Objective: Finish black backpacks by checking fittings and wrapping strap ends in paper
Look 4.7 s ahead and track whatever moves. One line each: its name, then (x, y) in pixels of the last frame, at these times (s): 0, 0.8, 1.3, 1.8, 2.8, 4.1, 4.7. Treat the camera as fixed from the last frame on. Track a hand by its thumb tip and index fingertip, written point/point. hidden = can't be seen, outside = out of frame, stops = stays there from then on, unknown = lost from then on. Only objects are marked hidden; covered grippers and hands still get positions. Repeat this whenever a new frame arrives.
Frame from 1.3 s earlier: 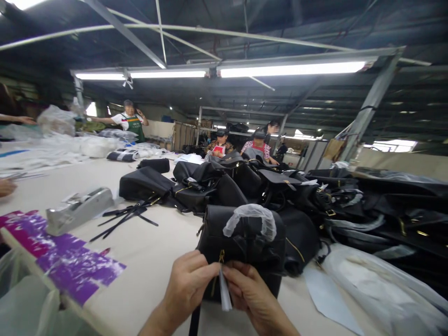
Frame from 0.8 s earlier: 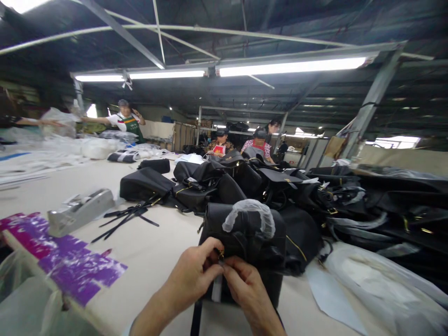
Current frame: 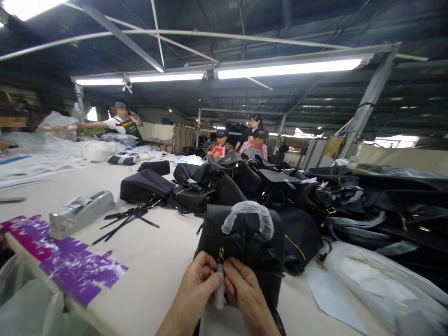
small folded white paper wrap: (220, 287) (221, 283) (220, 279) (216, 275) (217, 271) (216, 286) hidden
left hand: (227, 271)/(216, 272) (228, 268)/(215, 269) (226, 263)/(219, 266) (224, 258)/(217, 264) (225, 260)/(225, 265) (226, 258)/(228, 270) (226, 256)/(224, 271)
right hand: (225, 261)/(229, 281) (218, 260)/(218, 269) (223, 259)/(222, 288) (248, 230)/(238, 226) (249, 246)/(230, 232) (251, 254)/(229, 241) (249, 254)/(229, 240)

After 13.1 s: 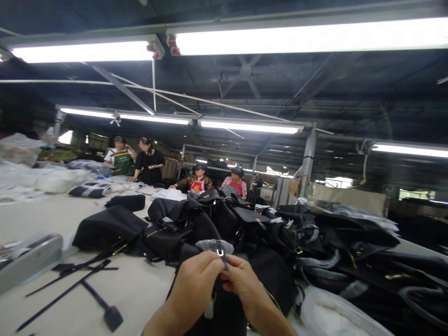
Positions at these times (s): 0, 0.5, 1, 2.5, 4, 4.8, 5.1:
black leather strap with tag and gold emblem: (221, 257) (217, 268) (216, 281) (220, 286) (220, 289) (217, 289) (215, 285)
left hand: (220, 265)/(226, 275) (211, 283)/(220, 290) (215, 293)/(214, 296) (215, 297)/(213, 294) (218, 307)/(208, 310) (211, 313)/(203, 327) (209, 320)/(203, 331)
right hand: (212, 260)/(212, 267) (224, 254)/(213, 260) (213, 277)/(212, 276) (219, 292)/(225, 293) (232, 302)/(229, 312) (227, 291)/(223, 299) (224, 299)/(218, 301)

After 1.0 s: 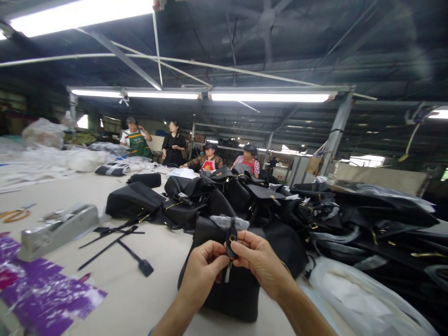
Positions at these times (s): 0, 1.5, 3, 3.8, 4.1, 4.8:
black leather strap with tag and gold emblem: (231, 246) (235, 251) (235, 253) (232, 253) (230, 250) (243, 271)
left hand: (230, 256)/(229, 258) (230, 259)/(228, 256) (234, 267)/(224, 269) (227, 271)/(220, 280) (225, 276)/(220, 283) (236, 312)/(223, 311)
right hand: (229, 243)/(227, 242) (234, 255)/(239, 256) (247, 264)/(243, 271) (242, 255)/(238, 261) (240, 261)/(234, 263) (246, 246)/(244, 254)

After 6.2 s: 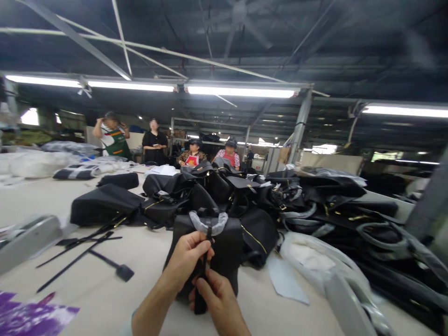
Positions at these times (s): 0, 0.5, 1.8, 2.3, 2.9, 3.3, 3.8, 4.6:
black leather strap with tag and gold emblem: (205, 266) (205, 248) (206, 252) (202, 254) (207, 252) stops
left hand: (212, 241)/(211, 247) (211, 250)/(212, 256) (213, 254)/(213, 260) (206, 258)/(204, 257) (211, 259)/(208, 258) (222, 257)/(216, 258) (216, 257)/(215, 262) (215, 255)/(214, 260)
right hand: (198, 275)/(194, 284) (277, 282)/(270, 282) (284, 279)/(286, 284) (375, 324)/outside outside (318, 309)/(316, 316) (284, 290)/(282, 296) (286, 287)/(289, 295)

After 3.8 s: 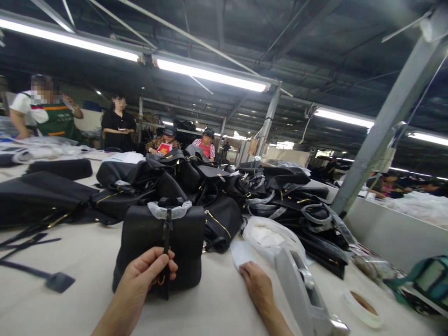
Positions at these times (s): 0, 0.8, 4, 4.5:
black leather strap with tag and gold emblem: (166, 252) (164, 250) (150, 258) (152, 263)
white wrapping paper sheet: (243, 255) (243, 255) (188, 270) (169, 277)
left hand: (172, 253)/(173, 257) (170, 251)/(172, 256) (155, 263)/(158, 272) (155, 266)/(159, 274)
right hand: (243, 269)/(241, 275) (245, 266)/(246, 273) (193, 260)/(197, 265) (169, 258)/(168, 254)

